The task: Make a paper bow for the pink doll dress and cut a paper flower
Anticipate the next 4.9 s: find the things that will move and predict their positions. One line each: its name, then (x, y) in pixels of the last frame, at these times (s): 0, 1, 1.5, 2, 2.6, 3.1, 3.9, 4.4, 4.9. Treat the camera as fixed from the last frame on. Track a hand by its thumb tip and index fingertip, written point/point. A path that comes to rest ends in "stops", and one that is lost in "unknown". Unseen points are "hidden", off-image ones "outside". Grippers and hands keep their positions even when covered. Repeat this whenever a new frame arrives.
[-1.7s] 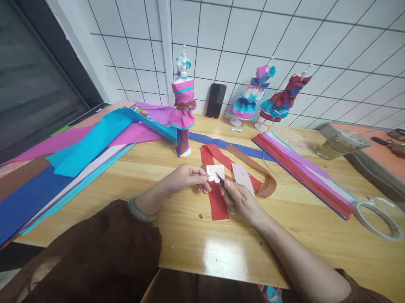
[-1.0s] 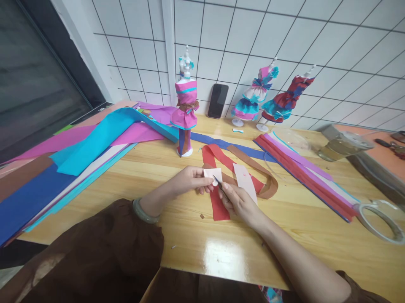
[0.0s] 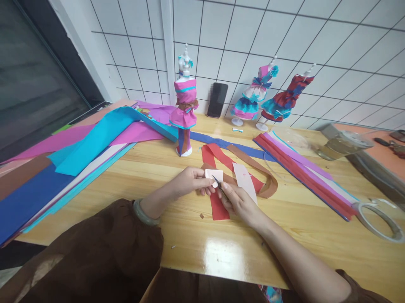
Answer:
small pale pink paper piece: (213, 176) (212, 178) (212, 178) (215, 183) (212, 180) (214, 181) (213, 182) stops

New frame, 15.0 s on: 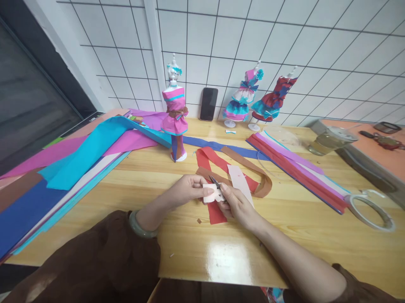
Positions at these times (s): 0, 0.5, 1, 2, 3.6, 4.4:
small pale pink paper piece: (211, 193) (210, 192) (209, 191) (210, 189) (215, 183) (213, 186)
small black thread snips: (217, 184) (217, 184) (217, 184) (225, 181) hidden (230, 179)
left hand: (214, 192)/(210, 194) (214, 190)/(208, 193) (213, 188)/(207, 192) (215, 200)/(216, 199) (221, 196)/(224, 185) (219, 193)/(218, 192)
right hand: (221, 185)/(224, 203) (221, 185)/(227, 205) (222, 185)/(221, 201) (217, 187)/(217, 193) unknown

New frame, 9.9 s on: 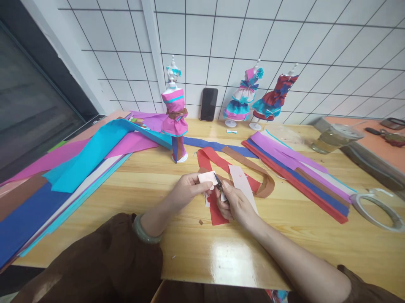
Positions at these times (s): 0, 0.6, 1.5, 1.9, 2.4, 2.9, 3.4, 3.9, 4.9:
left hand: (212, 184)/(215, 187) (213, 184)/(214, 189) (212, 186)/(214, 188) (212, 185)/(215, 186) (212, 185)/(216, 185) (211, 184)/(216, 185) (211, 184)/(214, 186) (209, 183)/(212, 183) (209, 180)/(206, 184)

